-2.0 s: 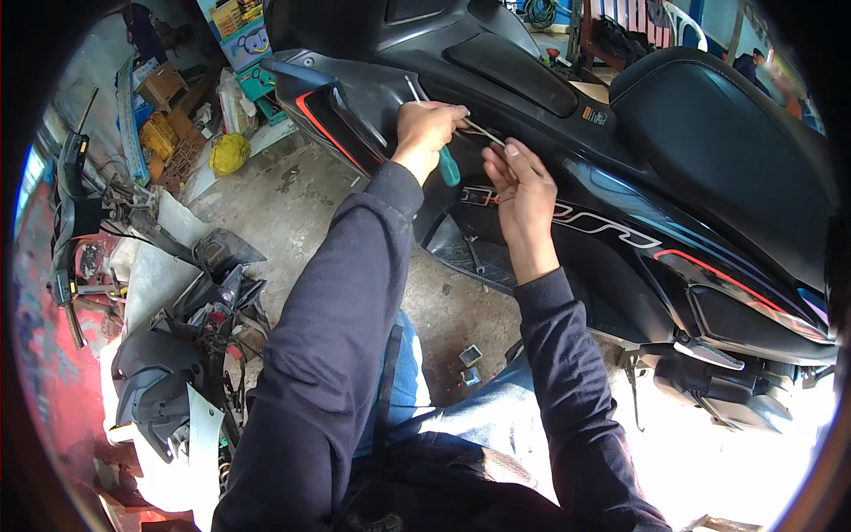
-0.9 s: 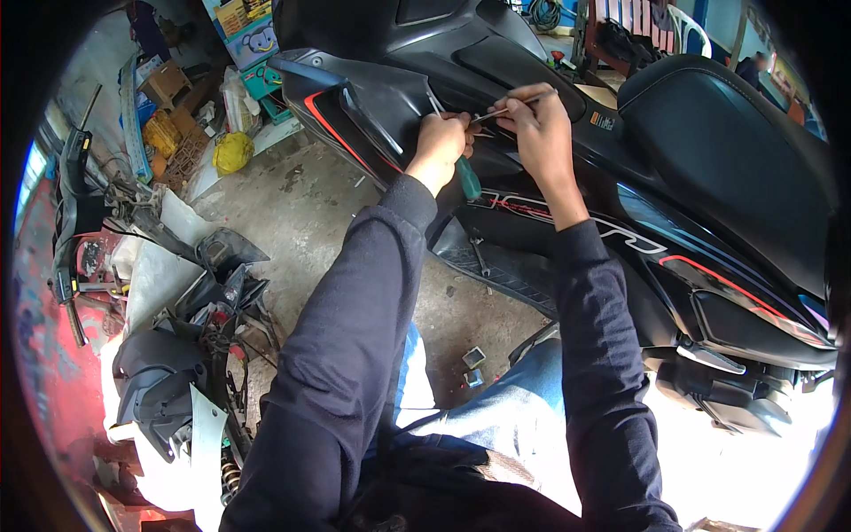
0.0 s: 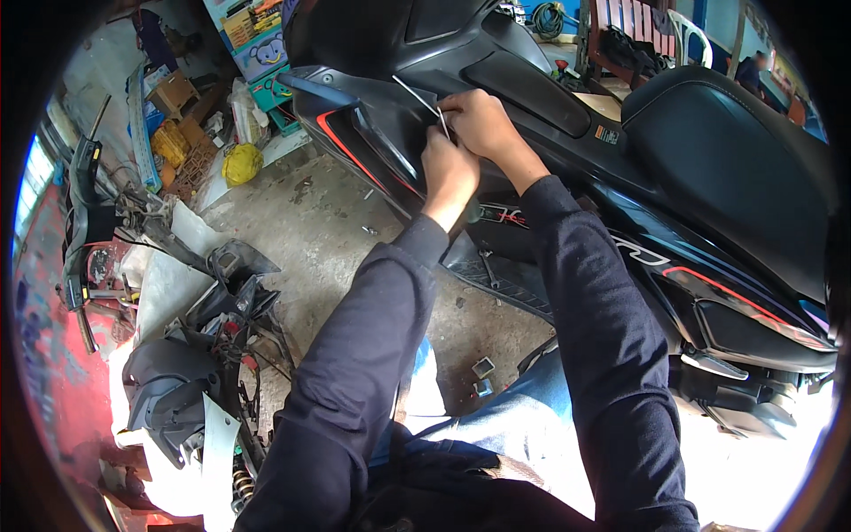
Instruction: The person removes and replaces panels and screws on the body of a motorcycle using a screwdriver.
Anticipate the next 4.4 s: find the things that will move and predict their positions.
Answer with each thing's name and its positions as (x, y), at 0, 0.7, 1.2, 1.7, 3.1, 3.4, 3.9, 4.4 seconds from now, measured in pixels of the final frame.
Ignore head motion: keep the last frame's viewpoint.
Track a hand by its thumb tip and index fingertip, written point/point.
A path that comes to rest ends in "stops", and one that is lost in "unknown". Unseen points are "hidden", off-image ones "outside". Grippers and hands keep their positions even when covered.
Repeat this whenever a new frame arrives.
green-handled screwdriver: (451, 149) (428, 197) (444, 206) (419, 245) (443, 140) (447, 139) (439, 138) (422, 178)
L-shaped metal hex key: (423, 102) (461, 162) (464, 165) (454, 166) (452, 166) (451, 177) (447, 161) (451, 191)
left hand: (461, 129)/(452, 132) (444, 189)/(435, 199) (462, 199)/(441, 198) (425, 166)/(451, 206) (461, 158)/(442, 169) (461, 163)/(444, 166) (459, 153)/(442, 164) (469, 186)/(450, 207)
right hand: (449, 116)/(443, 103) (460, 167)/(451, 160) (472, 154)/(455, 155) (470, 149)/(460, 146) (473, 140)/(459, 142) (472, 134)/(458, 139) (487, 130)/(460, 139) (474, 160)/(461, 169)

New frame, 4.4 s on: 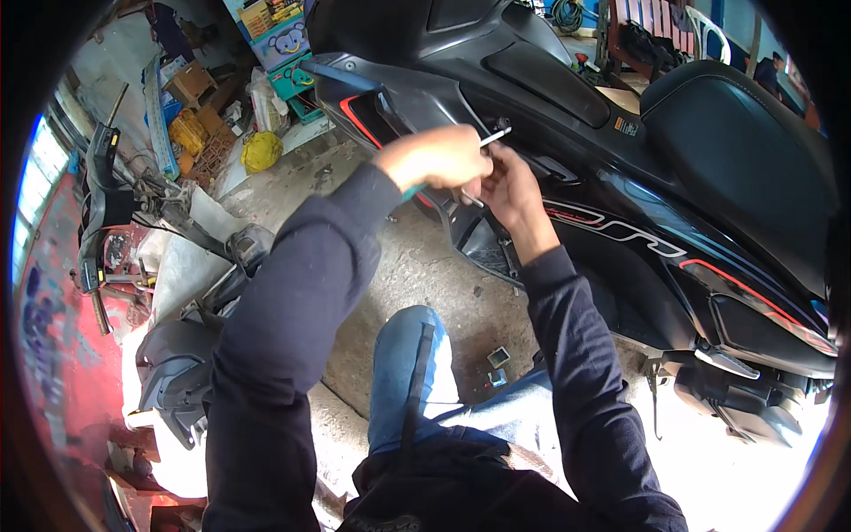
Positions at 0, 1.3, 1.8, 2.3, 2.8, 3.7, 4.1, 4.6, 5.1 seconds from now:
green-handled screwdriver: (448, 162) (462, 263) (471, 264) (474, 260) (481, 271) (409, 292) (409, 290) (406, 281) (407, 273)
L-shaped metal hex key: (476, 177) (494, 239) (492, 235) (491, 234) (510, 239) (449, 251) (460, 238) (455, 246) (478, 241)
left hand: (494, 172)/(476, 192) (474, 226)/(472, 221) (475, 224)/(473, 221) (474, 218)/(480, 219) (493, 231)/(493, 236) (434, 269)/(433, 262) (438, 269)/(437, 269) (431, 257)/(438, 268) (426, 277)/(421, 271)
right hand: (499, 147)/(487, 156) (524, 247)/(517, 251) (524, 246)/(513, 254) (522, 245)/(506, 252) (543, 236)/(530, 247) (466, 222)/(463, 236) (465, 219)/(470, 228) (463, 220)/(465, 234) (475, 226)/(478, 223)

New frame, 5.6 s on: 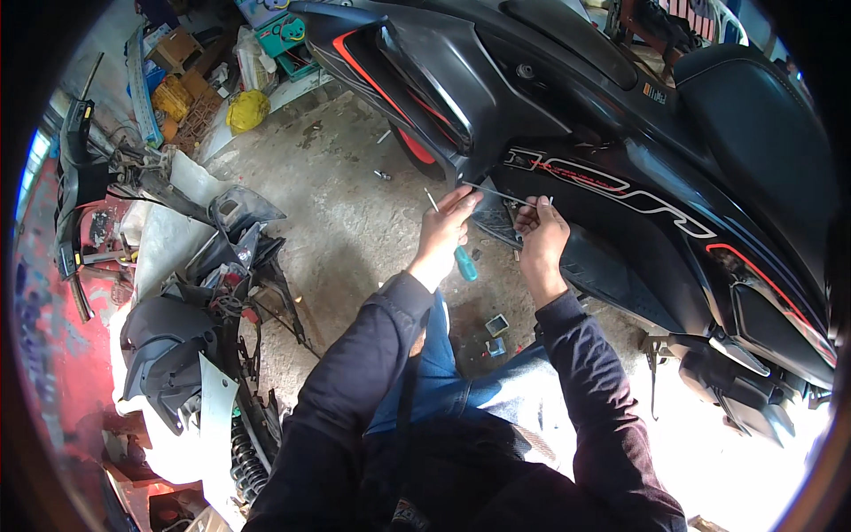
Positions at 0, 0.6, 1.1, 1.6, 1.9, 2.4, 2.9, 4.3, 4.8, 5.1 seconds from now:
green-handled screwdriver: (453, 243) (463, 227) (457, 231) (472, 232) (477, 234) (468, 230) (493, 266) (389, 163) (331, 117) (344, 28)
L-shaped metal hex key: (503, 196) (494, 201) (489, 208) (489, 197) (486, 199) (480, 194) (517, 241) hidden hidden hidden
black side fairing with red stripe: (384, 85) (384, 85) (384, 85) (384, 85) (384, 85) (384, 85) (384, 85) (379, 77) (359, 68) (360, 66)
left hand: (472, 199)/(473, 194) (469, 177)/(469, 176) (472, 182)/(472, 189) (483, 185)/(487, 191) (479, 183)/(489, 188) (463, 176)/(471, 179) (493, 219)/(495, 226) (421, 116)/(413, 118) (388, 93)/(337, 66) (355, 37)/(355, 5)
right hand: (544, 197)/(528, 199) (532, 213)/(516, 209) (506, 228)/(501, 212) (503, 203)/(511, 197) (499, 208)/(505, 201) (497, 211)/(505, 200) (531, 254)/(539, 245) (456, 140)/(472, 126) (443, 127)/(455, 89) (414, 87)/(427, 56)

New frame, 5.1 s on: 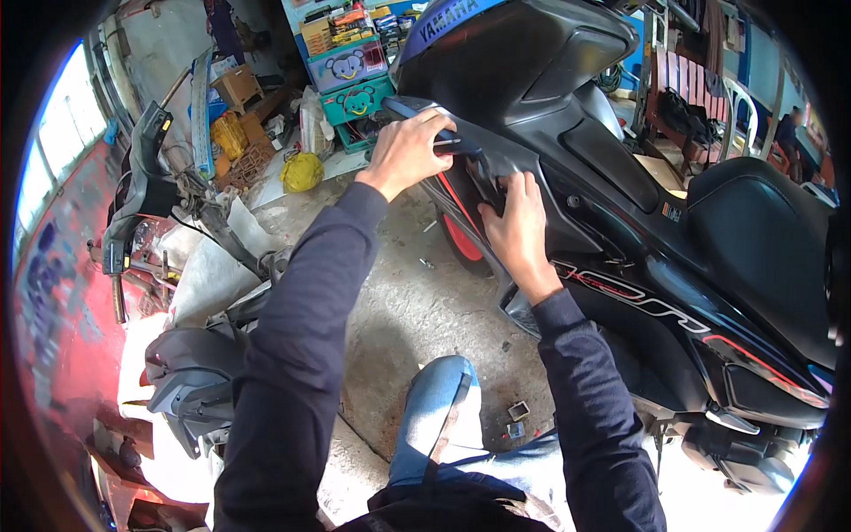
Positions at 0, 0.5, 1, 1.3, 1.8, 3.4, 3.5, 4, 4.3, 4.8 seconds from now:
green-handled screwdriver: (437, 144) (432, 145) (366, 136) (389, 92) hidden (364, 131) (365, 130) (380, 138) (376, 140) (401, 154)
left hand: (446, 154)/(448, 124) (443, 156)/(447, 131) (408, 100)/(388, 89) (404, 98)/(396, 83) (404, 95)/(398, 78) (390, 97)/(391, 104) (391, 97)/(390, 102) (395, 96)/(396, 103) (391, 96)/(397, 103) (437, 113)/(431, 123)
right hand: (489, 209)/(503, 184) (489, 210)/(502, 188) (461, 166)/(471, 130) (460, 167)/(449, 138) (468, 163)/(453, 138) (466, 166)/(447, 141) (472, 164)/(462, 134) (471, 167)/(464, 134) (470, 166)/(462, 135) (475, 153)/(473, 134)

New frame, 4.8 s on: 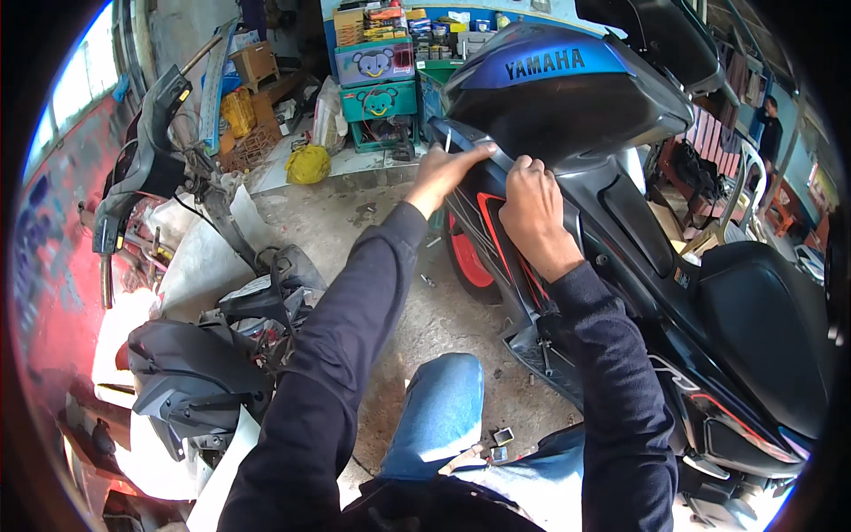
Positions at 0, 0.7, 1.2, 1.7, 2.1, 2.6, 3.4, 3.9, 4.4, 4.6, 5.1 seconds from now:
green-handled screwdriver: (441, 180) (430, 179) (427, 176) (422, 175) (423, 177) (425, 179) (425, 181) (430, 182) (428, 208) (455, 295) (488, 323)
black side fairing with red stripe: (493, 226) (491, 229) (488, 226) (485, 229) (486, 230) (489, 231) (485, 233) (483, 230) (471, 226) (473, 224) (488, 229)
left hand: (488, 147)/(476, 153) (474, 148)/(464, 157) (470, 147)/(458, 155) (466, 148)/(456, 155) (468, 150)/(457, 157) (468, 147)/(458, 155) (469, 145)/(455, 153) (474, 143)/(461, 152) (457, 157)/(445, 170) (480, 253)/(468, 257) (515, 299)/(511, 292)
right hand: (519, 196)/(522, 176) (522, 257)/(544, 230) (523, 258)/(545, 236) (521, 258)/(544, 242) (520, 258)/(542, 245) (524, 275)/(546, 263) (554, 310)/(571, 300) (547, 293)/(530, 291) (529, 324)/(534, 307) (532, 318)/(543, 299) (535, 310)/(559, 269)

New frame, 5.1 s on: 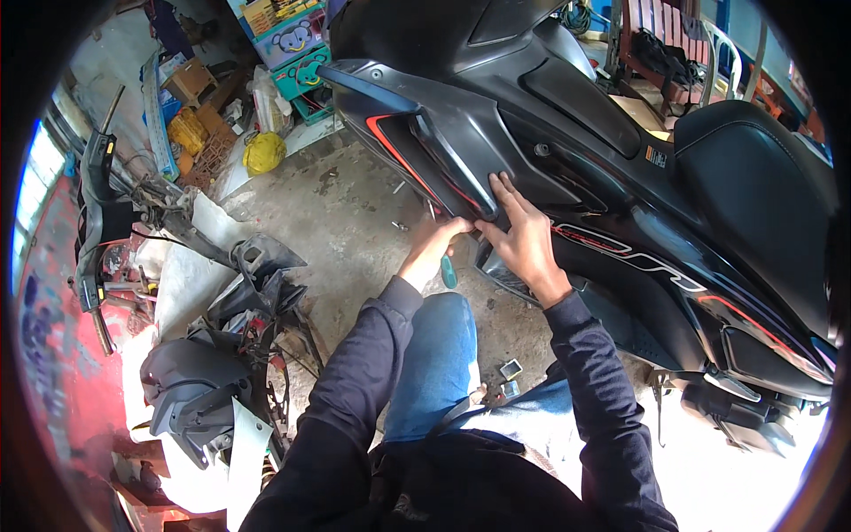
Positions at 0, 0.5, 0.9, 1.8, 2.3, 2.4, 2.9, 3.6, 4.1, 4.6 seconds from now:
green-handled screwdriver: (443, 254) (440, 259) (443, 266) (447, 268) (473, 285) (478, 281) (473, 273) (474, 258) (473, 276) (453, 292)
black side fairing with red stripe: (408, 156) (403, 154) (407, 156) (455, 154) (501, 148) (499, 146) (523, 142) (530, 135) (510, 151) (463, 160)
left hand: (464, 222)/(461, 216) (463, 224)/(462, 222) (477, 232)/(472, 229) (459, 247)/(460, 223) (475, 241)/(484, 251) (476, 235)/(484, 252) (482, 244)/(492, 243) (478, 259)/(488, 243) (475, 245)/(480, 241) (462, 261)/(466, 258)
right hand: (482, 228)/(496, 176) (484, 229)/(496, 176) (489, 235)/(502, 177) (493, 240)/(509, 189) (498, 279)/(508, 242) (500, 290)/(507, 249) (478, 289)/(476, 272) (464, 279)/(461, 261) (474, 290)/(469, 281) (560, 282)/(559, 275)

